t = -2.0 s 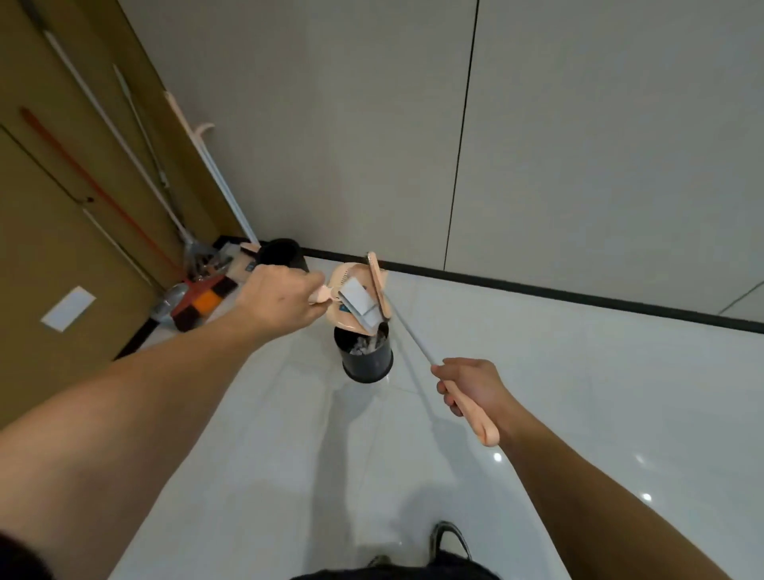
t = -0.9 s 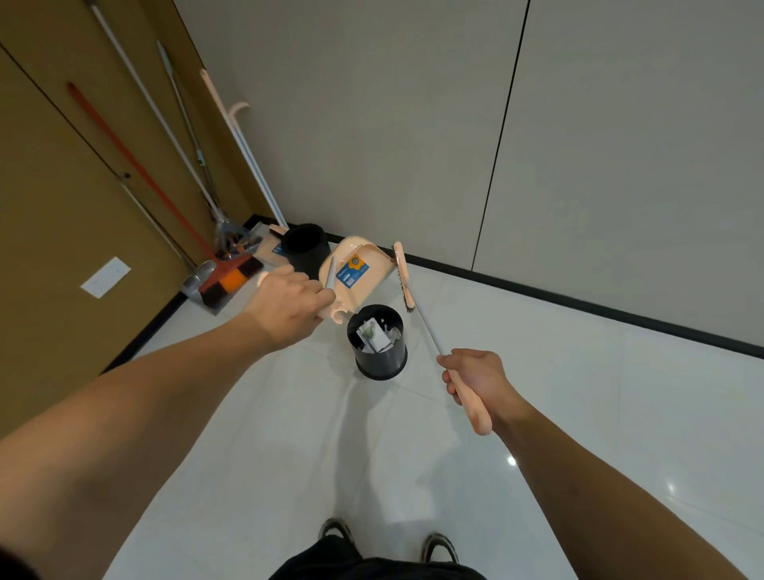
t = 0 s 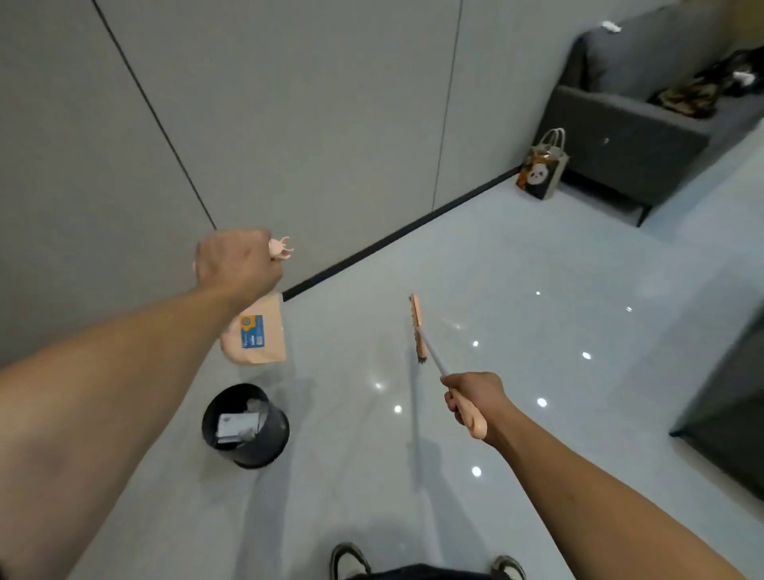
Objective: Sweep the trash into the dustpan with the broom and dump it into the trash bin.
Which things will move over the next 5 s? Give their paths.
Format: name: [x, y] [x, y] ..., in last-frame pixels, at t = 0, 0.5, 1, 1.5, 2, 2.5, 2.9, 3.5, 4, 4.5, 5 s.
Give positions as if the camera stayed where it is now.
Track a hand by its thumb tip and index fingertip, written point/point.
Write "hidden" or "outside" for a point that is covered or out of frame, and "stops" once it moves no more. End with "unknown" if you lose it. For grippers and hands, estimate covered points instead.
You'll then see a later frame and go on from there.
peach long-handled dustpan: [257, 330] [667, 423] outside outside outside outside outside outside outside outside outside
peach broom with white pole: [433, 356] outside outside outside outside outside outside outside outside outside outside
left hand: [271, 253]/[258, 255] [676, 356]/[662, 351] outside outside outside outside outside outside outside outside outside
right hand: [443, 385]/[446, 393] outside outside outside outside outside outside outside outside outside outside

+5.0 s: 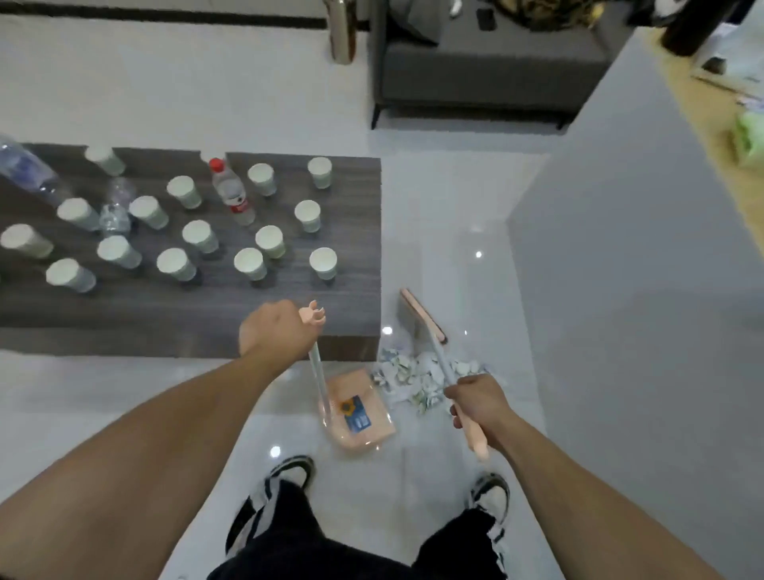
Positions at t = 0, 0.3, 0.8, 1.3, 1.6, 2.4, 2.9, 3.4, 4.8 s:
peach long-handled dustpan: [356, 410] [419, 421] [443, 458] [450, 486] [451, 496] [507, 472] [504, 474] [482, 498] [449, 548]
peach broom with white pole: [443, 360] [479, 375] [511, 449] [512, 482] [545, 456] [580, 464] [569, 485] [576, 437] [560, 476]
pile of crumpled white paper: [418, 377] [418, 377] [452, 386] [455, 392] [443, 393] [439, 395] [414, 415] [399, 424] [383, 455]
left hand: [319, 314]/[296, 331] [351, 413]/[336, 430] [383, 461]/[374, 481] [381, 476]/[370, 491] [377, 494]/[365, 513] [466, 436]/[452, 454] [459, 435]/[445, 450] [414, 463]/[402, 482] [370, 547]/[357, 573]
right hand: [448, 397]/[454, 399] [509, 406]/[509, 406] [558, 498]/[553, 481] [575, 532]/[558, 495] [602, 512]/[586, 476] [610, 511]/[609, 500] [602, 516]/[606, 518] [604, 457]/[609, 462] [587, 509]/[593, 512]

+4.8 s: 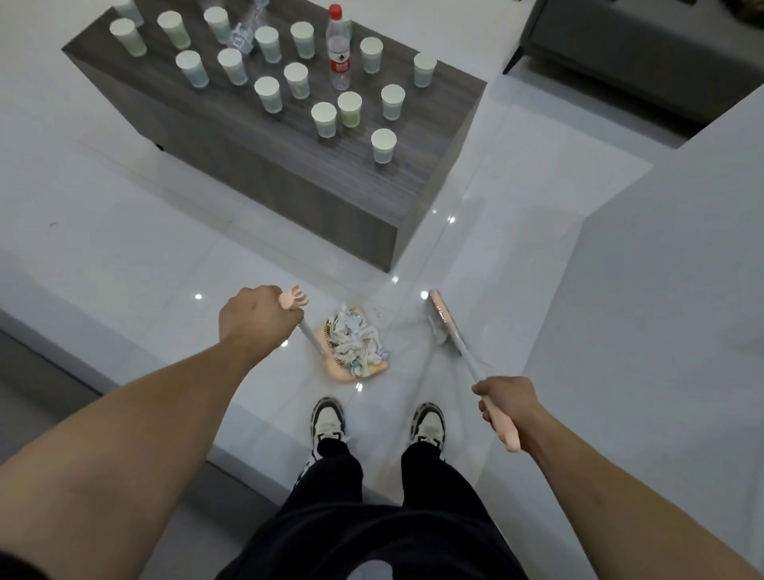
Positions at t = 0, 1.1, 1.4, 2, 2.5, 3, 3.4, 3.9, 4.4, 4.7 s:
peach long-handled dustpan: [351, 350] [221, 349] outside outside outside outside outside outside outside outside
peach broom with white pole: [469, 361] [279, 339] [36, 250] outside outside outside outside outside outside outside
pile of crumpled white paper: [356, 342] [274, 325] [137, 245] outside outside outside outside outside outside outside
left hand: [295, 310]/[277, 318] [116, 321]/[100, 352] outside outside outside outside outside outside outside outside
right hand: [476, 394]/[479, 397] [304, 348]/[313, 353] [76, 263]/[90, 268] outside outside outside outside outside outside outside

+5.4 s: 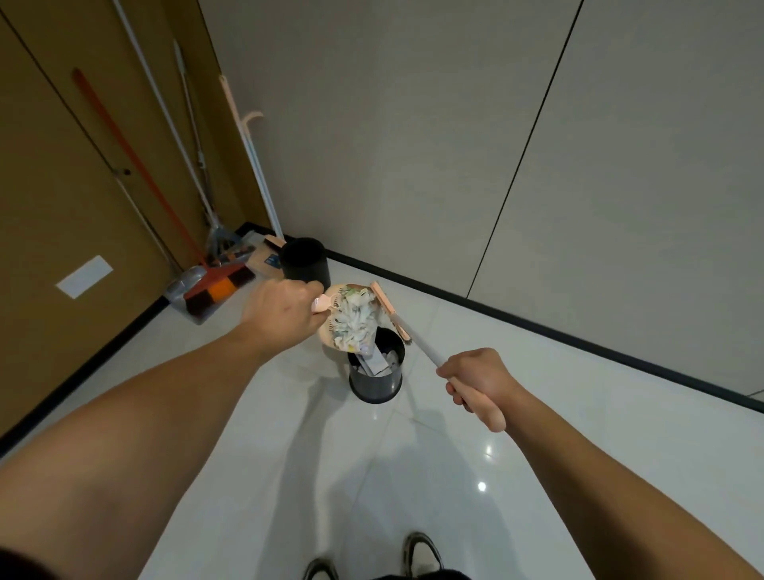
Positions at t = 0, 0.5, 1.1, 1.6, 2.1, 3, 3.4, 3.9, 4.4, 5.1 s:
peach long-handled dustpan: [349, 319] [354, 319] [355, 314] [356, 308] [350, 302] [311, 258] [338, 255] [373, 303] [528, 359] [620, 362]
peach broom with white pole: [426, 348] [442, 354] [431, 353] [433, 352] [433, 345] [408, 280] [407, 255] [436, 275] [542, 298] [593, 289]
pile of crumpled white paper: [353, 319] [359, 324] [359, 336] [367, 349] [377, 356] stops
crumpled green paper ball: hidden hidden [437, 362] [437, 362] [437, 362] [437, 362] [437, 362] [437, 362] [471, 349] [577, 322]
left hand: [325, 310]/[310, 306] [335, 321]/[321, 316] [331, 319]/[327, 313] [323, 332]/[323, 325] [320, 313]/[315, 306] [293, 258]/[284, 256] [317, 265]/[309, 265] [359, 322]/[361, 327] [517, 386]/[528, 400] [618, 393]/[634, 405]
right hand: [444, 372]/[444, 381] [456, 378]/[457, 382] [446, 374]/[447, 379] [448, 373]/[448, 380] [448, 371]/[449, 377] [420, 296]/[423, 298] [418, 261]/[421, 260] [460, 272]/[460, 276] [570, 290]/[569, 292] [613, 296]/[613, 290]

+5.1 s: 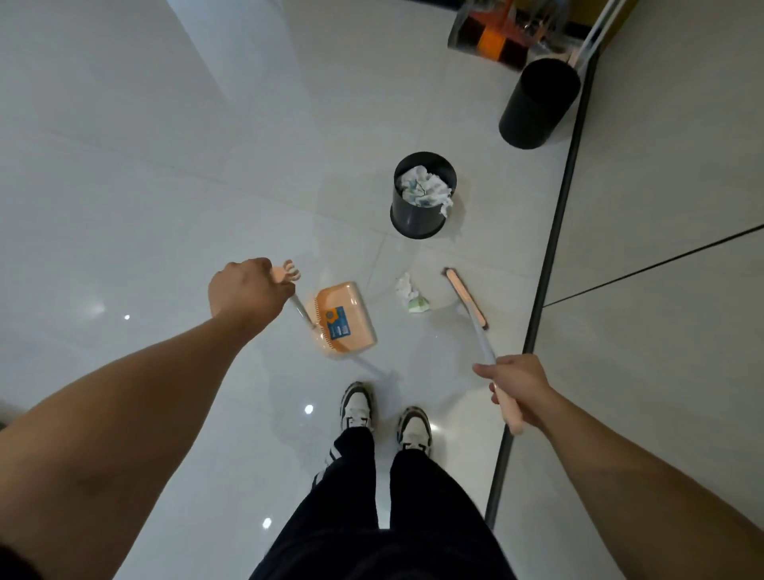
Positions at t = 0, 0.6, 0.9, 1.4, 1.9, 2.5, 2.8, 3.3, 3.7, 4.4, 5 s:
peach long-handled dustpan: [341, 319] [310, 315] [296, 285] [341, 93] [440, 47] [464, 25] [420, 28] [364, 193] [359, 251] [337, 258] [411, 241]
peach broom with white pole: [483, 342] [373, 345] [385, 284] [451, 165] [521, 140] [555, 111] [547, 130] [509, 248] [486, 257] [493, 273] [515, 246]
crumpled green paper ball: [418, 305] [308, 332] [297, 304] [335, 126] [416, 114] hidden hidden hidden hidden hidden hidden
left hand: [284, 284]/[266, 291] [245, 286]/[227, 295] [230, 230]/[211, 241] [268, 52]/[226, 58] [382, 77]/[373, 67] [400, 32]/[386, 21] [356, 19]/[336, 2] [321, 137]/[303, 140] [308, 178]/[292, 181] [296, 176]/[273, 182] [361, 177]/[342, 183]
right hand: [475, 372]/[490, 377] [406, 370]/[411, 359] [412, 313]/[419, 303] [452, 206]/[458, 203] [524, 182]/[525, 186] [558, 149]/[559, 153] [544, 158]/[543, 163] [515, 261]/[514, 258] [494, 280]/[497, 284] [487, 305]/[490, 302] [529, 273]/[533, 272]

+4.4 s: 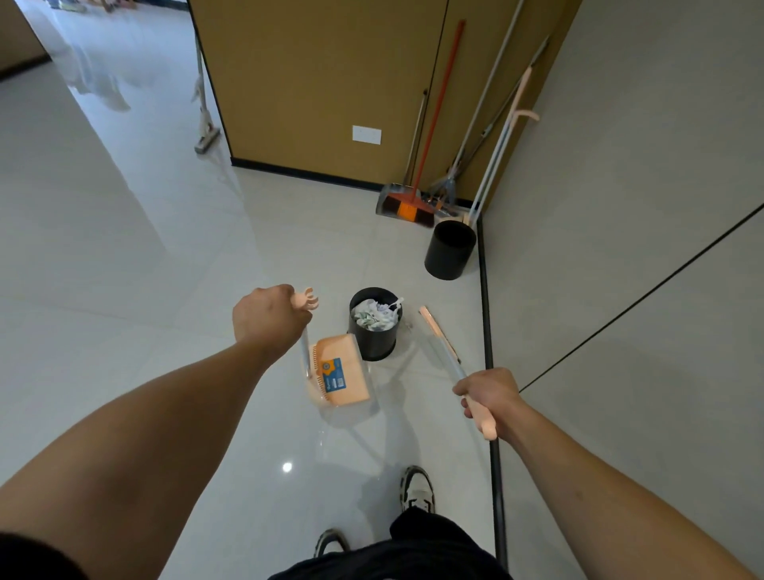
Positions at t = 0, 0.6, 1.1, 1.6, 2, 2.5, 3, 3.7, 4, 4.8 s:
peach long-handled dustpan: [337, 371] [390, 352] [431, 347] [437, 351] [426, 374] [401, 384] [393, 380] [392, 379] [391, 406] [435, 397]
peach broom with white pole: [457, 368] [466, 348] [475, 328] [477, 315] [469, 333] [460, 320] [470, 321] [462, 315] [459, 337] [446, 356]
left hand: [303, 310]/[286, 316] [348, 308]/[334, 313] [385, 320]/[374, 325] [389, 331]/[379, 339] [379, 340]/[367, 346] [360, 339]/[348, 345] [353, 334]/[340, 340] [361, 331]/[344, 333] [389, 342]/[377, 330] [456, 324]/[413, 334]
right hand: [458, 394]/[460, 392] [481, 368]/[483, 366] [484, 348]/[484, 348] [485, 343]/[488, 334] [499, 369]/[490, 355] [508, 366]/[492, 356] [515, 375]/[502, 367] [471, 350]/[466, 345] [465, 302]/[462, 323] [465, 280]/[446, 298]

